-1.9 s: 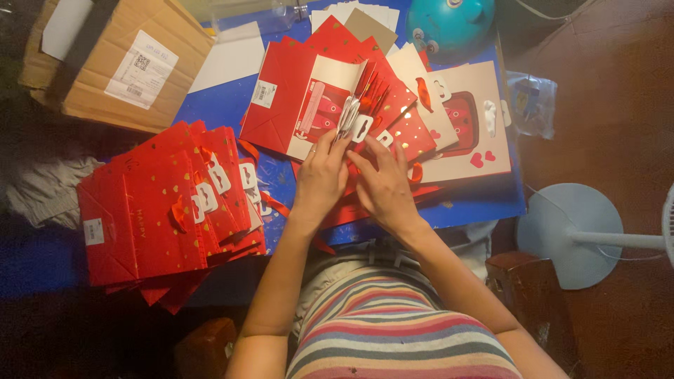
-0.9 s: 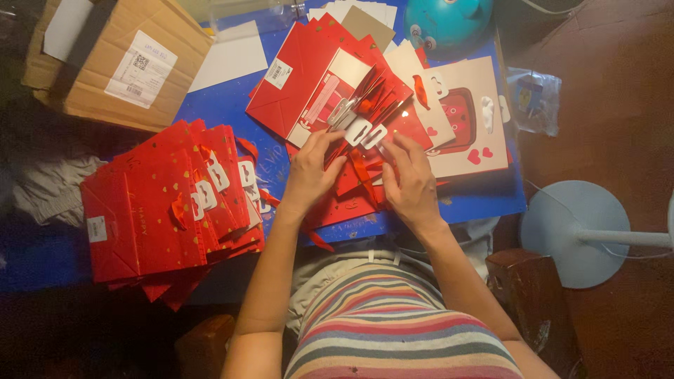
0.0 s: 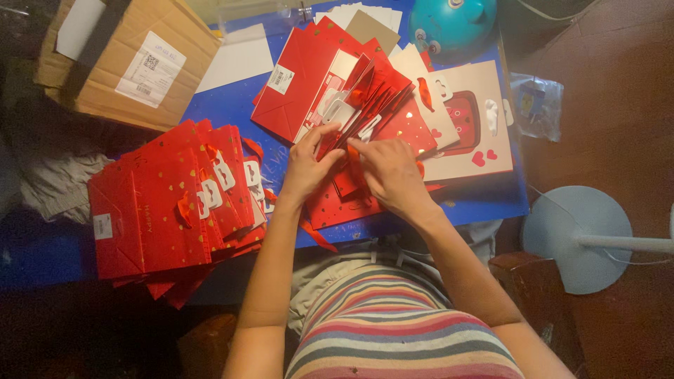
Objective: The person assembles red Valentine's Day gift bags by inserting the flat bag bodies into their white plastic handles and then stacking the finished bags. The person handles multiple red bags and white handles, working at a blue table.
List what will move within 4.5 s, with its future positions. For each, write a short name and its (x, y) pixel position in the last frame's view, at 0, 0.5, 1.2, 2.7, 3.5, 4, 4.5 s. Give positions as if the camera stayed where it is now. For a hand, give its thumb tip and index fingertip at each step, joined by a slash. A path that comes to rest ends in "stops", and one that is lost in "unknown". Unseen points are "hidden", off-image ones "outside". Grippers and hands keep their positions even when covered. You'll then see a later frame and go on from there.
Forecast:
bunch of red and cream printed gift bags: (326, 93) (327, 93) (325, 91) (337, 95) (336, 94) (344, 105) (343, 105)
left hand: (341, 153)/(337, 126) (351, 153)/(347, 129) (344, 138)/(340, 126) (344, 137)/(341, 125) (348, 147)/(345, 140) (374, 190)/(363, 163) (360, 161)/(355, 155)
right hand: (366, 168)/(353, 142) (377, 165)/(360, 155) (385, 178)/(367, 173) (416, 143)/(408, 130) (419, 143)/(415, 121) (426, 147)/(426, 132) (401, 173)/(413, 155)

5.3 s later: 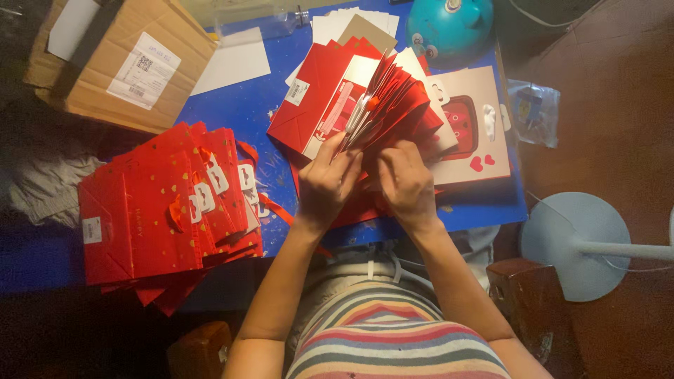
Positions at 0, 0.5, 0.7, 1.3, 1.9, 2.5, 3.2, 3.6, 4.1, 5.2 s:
bunch of red and cream printed gift bags: (345, 105) (348, 109) (347, 107) (344, 110) (335, 110) (314, 193) (292, 186) (334, 132) (365, 126) (362, 132)
left hand: (360, 153)/(356, 145) (369, 166)/(365, 162) (365, 186)/(362, 175) (355, 187)/(361, 176) (363, 192)/(351, 166) (315, 188)/(316, 179) (297, 186)/(306, 180) (310, 107)/(326, 86) (372, 84)/(373, 77) (327, 145)/(314, 145)
right hand: (382, 163)/(385, 154) (380, 194)/(381, 180) (431, 159)/(439, 137) (431, 140)/(436, 118) (388, 135)/(413, 94) (350, 217)/(404, 158) (384, 234)/(384, 168) (425, 143)/(452, 106) (449, 153)/(446, 121) (395, 171)/(405, 132)

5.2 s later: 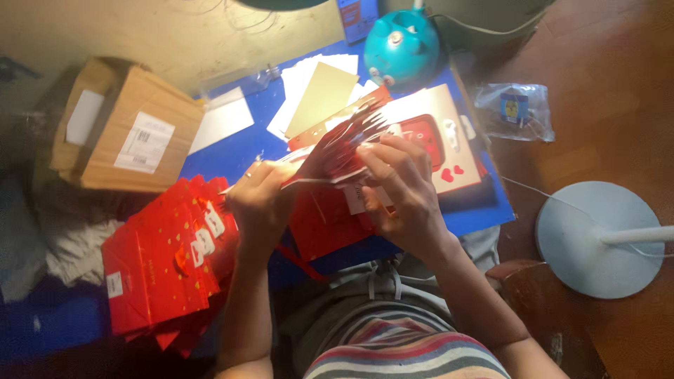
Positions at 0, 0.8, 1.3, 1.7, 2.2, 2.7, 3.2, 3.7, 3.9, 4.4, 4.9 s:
bunch of red and cream printed gift bags: (326, 158) (307, 160) (297, 158) (301, 157) (311, 159) (331, 161) (409, 145) (415, 129) stops
bunch of red gift bags with gold hearts: (163, 258) (163, 258) (163, 258) (163, 258) (163, 258) (163, 258) (163, 258) (163, 258) (163, 258) (152, 244) (163, 239)
left hand: (300, 175)/(291, 176) (314, 199)/(272, 184) (306, 198)/(251, 189) (316, 210)/(254, 171) (304, 216)/(241, 172) (336, 207)/(312, 187) (456, 196)/(470, 176) (407, 210)/(418, 195) (332, 219)/(331, 203) (259, 230)/(194, 219) (230, 236)/(189, 206)
right hand: (366, 188)/(363, 152) (297, 224)/(256, 192) (295, 218)/(262, 194) (304, 230)/(261, 202) (296, 223)/(274, 196) (339, 193)/(322, 176) (504, 166)/(489, 138) (430, 154)/(430, 135) (392, 162)/(386, 147) (268, 240)/(249, 221) (260, 226)/(252, 201)

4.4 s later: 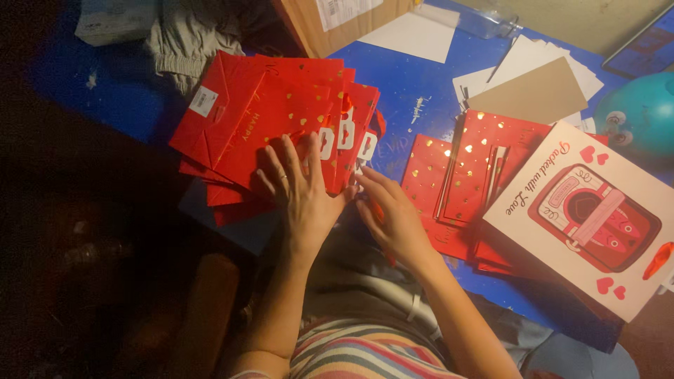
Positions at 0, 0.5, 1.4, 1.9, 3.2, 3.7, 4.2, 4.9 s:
bunch of red gift bags with gold hearts: (258, 124) (276, 131) (436, 182) (467, 236) (507, 199) (477, 206) (480, 212) (473, 212)
left hand: (351, 186)/(312, 133) (329, 174)/(324, 120) (469, 210)/(530, 180) (484, 216)/(497, 216) (510, 198)/(520, 178) (445, 208)/(530, 164) (519, 238)/(535, 176) (493, 242)/(531, 177)
right hand: (360, 206)/(359, 176) (364, 188)/(366, 155) (472, 243)/(478, 222) (477, 267)/(576, 264) (528, 235)/(572, 221) (455, 250)/(546, 242) (463, 251)/(513, 240) (461, 251)/(487, 251)

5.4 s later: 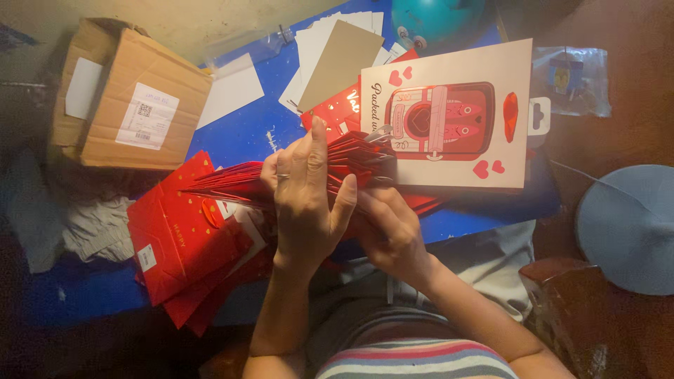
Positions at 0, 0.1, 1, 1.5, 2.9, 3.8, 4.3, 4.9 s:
bunch of red gift bags with gold hearts: (290, 177) (289, 178) (284, 179) (282, 178) (275, 173) (436, 103) (396, 106) (396, 106)
bunch of red gift bags with gold hearts: (187, 228) (187, 228) (187, 228) (187, 228) (187, 228) (187, 228) (187, 228) (185, 212)
left hand: (355, 176)/(313, 121) (357, 179)/(315, 125) (387, 201)/(340, 131) (368, 212)/(342, 130) (379, 176)/(389, 140) (480, 150)/(477, 105) (313, 181)/(263, 158) (280, 218)/(229, 190)
right hand: (354, 220)/(355, 192) (350, 223)/(350, 192) (360, 200)/(368, 188) (365, 196)/(388, 172) (411, 163)/(428, 141) (480, 115)/(486, 89) (319, 204)/(300, 182) (299, 207)/(294, 201)

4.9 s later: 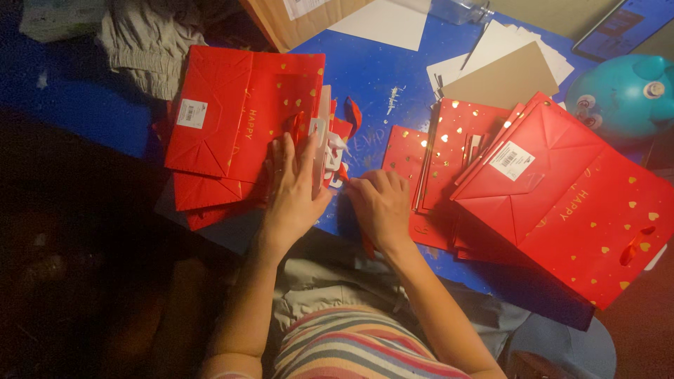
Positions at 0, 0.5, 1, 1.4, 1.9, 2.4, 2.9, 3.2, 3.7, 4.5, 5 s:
bunch of red gift bags with gold hearts: (251, 121) (264, 129) (340, 142) (341, 140) (339, 146) (338, 153) stops
left hand: (331, 188)/(310, 133) (338, 220)/(319, 150) (409, 237)/(391, 175) (407, 187)/(380, 132) (367, 182)/(359, 148) (363, 190)/(354, 147) (379, 201)/(360, 146) (356, 184)/(347, 142) (382, 169)/(376, 148) (347, 202)/(362, 170) (348, 185)/(358, 154)
right hand: (353, 191)/(354, 183) (375, 173)/(371, 174) (439, 193)/(443, 176) (409, 199)/(430, 169) (426, 204)/(432, 184) (352, 224)/(380, 182) (378, 223)/(404, 182) (374, 219)/(399, 180) (383, 218)/(394, 182) (370, 188)/(361, 182) (393, 207)/(400, 179)

